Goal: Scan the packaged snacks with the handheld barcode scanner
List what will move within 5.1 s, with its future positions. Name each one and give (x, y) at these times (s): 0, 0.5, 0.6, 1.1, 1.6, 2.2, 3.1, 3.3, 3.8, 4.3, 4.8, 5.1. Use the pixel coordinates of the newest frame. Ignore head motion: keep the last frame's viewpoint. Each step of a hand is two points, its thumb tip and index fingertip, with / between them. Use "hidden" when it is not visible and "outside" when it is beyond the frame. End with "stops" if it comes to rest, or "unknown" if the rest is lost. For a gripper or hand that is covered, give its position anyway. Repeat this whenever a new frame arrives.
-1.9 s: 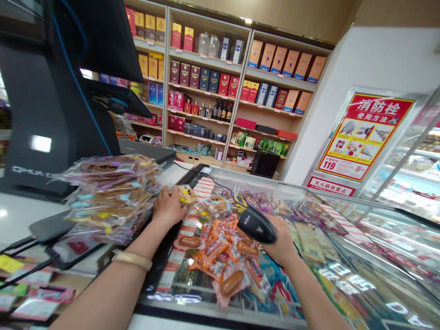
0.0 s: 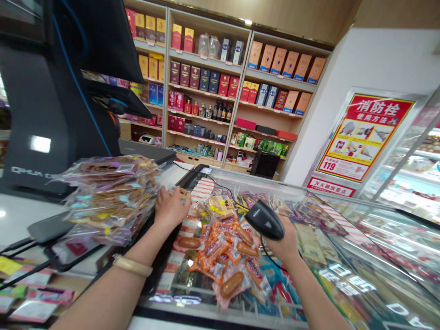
clear snack packet with blue label: (181, 194) (180, 195) (181, 194) (200, 179) (223, 192) (223, 204) (220, 201) stops
clear snack packet with purple label: (109, 169) (109, 169) (109, 169) (109, 169) (109, 169) (109, 169) (109, 169) (109, 169) (109, 169) (101, 167) (112, 168) (98, 173)
left hand: (188, 198)/(179, 189) (178, 201)/(177, 197) (178, 199)/(178, 193) (190, 188)/(191, 178) (210, 203)/(215, 191) (218, 220)/(226, 207) (192, 200)/(193, 182) (126, 190)/(115, 167) (77, 168)/(87, 165) (99, 178)/(74, 154) (114, 182)/(91, 147) (107, 175)/(92, 166)

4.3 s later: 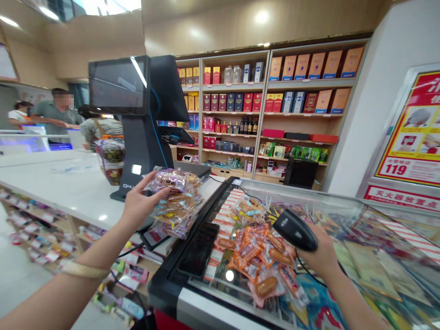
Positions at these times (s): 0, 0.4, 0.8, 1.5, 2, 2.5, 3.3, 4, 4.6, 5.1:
black handheld barcode scanner: (296, 230) (294, 230) (294, 230) (293, 230) (280, 243) (280, 240) (283, 242) (284, 244) (281, 248) (276, 251)
clear snack packet with purple label: (170, 181) (177, 181) (168, 185) (173, 182) (226, 212) (227, 225) (224, 238) (224, 238) (224, 238) hidden
clear snack packet with purple label: hidden hidden hidden hidden (170, 187) (170, 187) (170, 187) (170, 190) (208, 217) (222, 231)
left hand: (169, 188)/(156, 173) (178, 190)/(166, 168) (173, 186)/(164, 180) (177, 189)/(162, 174) (225, 226)/(218, 205) (224, 237)/(214, 221) (166, 187)/(150, 171) (174, 196)/(168, 188) (197, 235)/(211, 214) (206, 244)/(222, 225)
right hand: (296, 238)/(296, 236) (294, 237)/(294, 234) (293, 237)/(294, 233) (293, 236)/(293, 232) (281, 248)/(283, 244) (276, 251)/(283, 241) (275, 251)/(283, 242) (278, 257)/(282, 241) (281, 252)/(281, 247) (275, 255)/(276, 252)

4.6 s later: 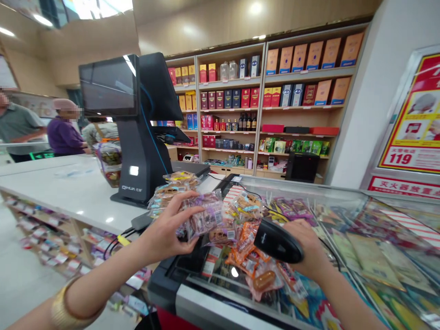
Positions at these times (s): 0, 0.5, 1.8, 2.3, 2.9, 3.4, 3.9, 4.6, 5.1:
clear snack packet with purple label: (201, 214) (217, 228) (220, 233) stops
clear snack packet with blue label: (168, 193) (168, 193) (168, 193) (166, 192) (201, 214) (219, 220) (227, 221) stops
left hand: (192, 233)/(205, 211) (202, 241)/(217, 221) (168, 198)/(163, 183) (167, 200)/(162, 183) (197, 226)/(202, 197) (213, 232)/(217, 203) (226, 232)/(222, 207) (170, 208)/(171, 189) (179, 210)/(176, 187)

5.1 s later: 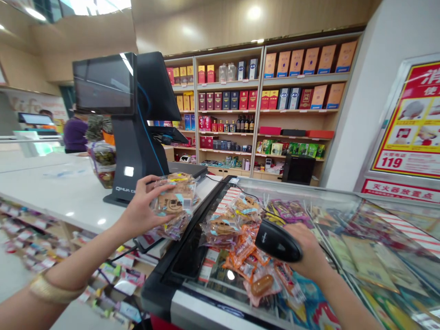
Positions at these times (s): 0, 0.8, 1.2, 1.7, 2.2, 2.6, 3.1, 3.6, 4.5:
black handheld barcode scanner: (278, 242) (276, 241) (280, 240) (283, 238) (284, 236) (280, 242) (279, 241) (299, 225) (301, 221)
clear snack packet with blue label: (172, 201) (221, 217) (230, 219) (222, 226) stops
clear snack packet with blue label: hidden (170, 202) (170, 202) (171, 200) (168, 203) (206, 206) (227, 216) (252, 220) (262, 227)
left hand: (176, 212)/(173, 188) (222, 230)/(220, 203) (233, 227)/(227, 202) (171, 205)/(165, 192) (171, 211)/(164, 190) (204, 219)/(203, 191) (223, 227)/(224, 198) (252, 236)/(249, 206) (269, 243)/(268, 228)
right hand: (272, 251)/(279, 242) (277, 249)/(278, 244) (272, 249)/(277, 238) (277, 246)/(284, 241) (280, 245)/(286, 241) (275, 250)/(281, 244) (276, 248)/(280, 243) (298, 233)/(297, 226) (300, 229)/(301, 223)

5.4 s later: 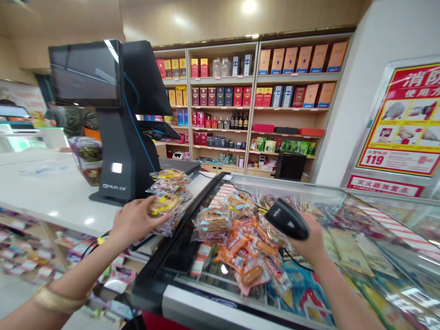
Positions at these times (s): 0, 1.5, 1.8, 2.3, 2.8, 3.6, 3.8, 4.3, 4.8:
black handheld barcode scanner: (287, 219) (283, 221) (285, 221) (288, 224) (288, 223) (271, 233) (271, 231) (291, 217) (287, 222)
clear snack packet with yellow label: (163, 205) (246, 216) (249, 222) (251, 224) (251, 224) hidden hidden hidden hidden
clear snack packet with yellow label: hidden (160, 212) (160, 212) (166, 212) (164, 213) (239, 208) (242, 208) (254, 217) (247, 216)
left hand: (170, 211)/(157, 199) (250, 240)/(242, 204) (251, 251)/(244, 217) (175, 215)/(165, 202) (171, 221)/(159, 199) (235, 217)/(237, 185) (236, 217)/(239, 185) (258, 230)/(251, 200) (165, 226)/(170, 198)
right hand: (284, 227)/(286, 219) (281, 230)/(282, 221) (280, 231)/(284, 221) (282, 234)/(289, 225) (283, 233)/(288, 226) (265, 245)/(270, 233) (265, 244)/(270, 231) (286, 225)/(289, 216) (280, 230)/(284, 218)

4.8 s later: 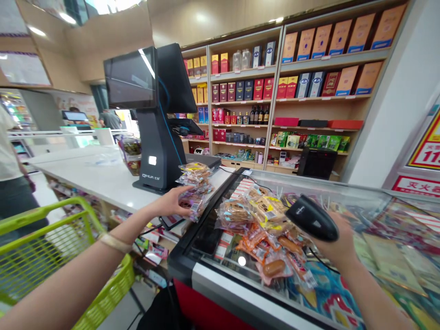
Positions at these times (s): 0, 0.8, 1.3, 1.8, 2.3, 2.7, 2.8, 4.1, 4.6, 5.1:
black handheld barcode scanner: (312, 218) (304, 222) (291, 224) (316, 211) (311, 217) (307, 222) (307, 223) (313, 224) (336, 253) (320, 257)
clear snack packet with purple label: (192, 199) (202, 193) (251, 197) (259, 197) (260, 200) (260, 200) (260, 200) hidden hidden hidden
clear snack packet with purple label: hidden (188, 213) (190, 211) (192, 210) (194, 208) (192, 208) (192, 209) (257, 192) (258, 200) (258, 200)
left hand: (191, 212)/(195, 188) (196, 205)/(207, 182) (239, 206)/(253, 181) (258, 212)/(257, 186) (203, 210)/(208, 186) (180, 221)/(195, 194) (180, 222)/(195, 195) (257, 206)/(253, 181) (203, 220)/(209, 192) (190, 222)/(201, 205)
right hand: (303, 226)/(309, 214) (297, 230)/(301, 222) (284, 236)/(291, 227) (311, 220)/(315, 210) (305, 226)/(310, 217) (305, 229)/(305, 222) (305, 230)/(305, 222) (308, 233)/(312, 224) (337, 260)/(338, 248) (326, 265)/(322, 254)

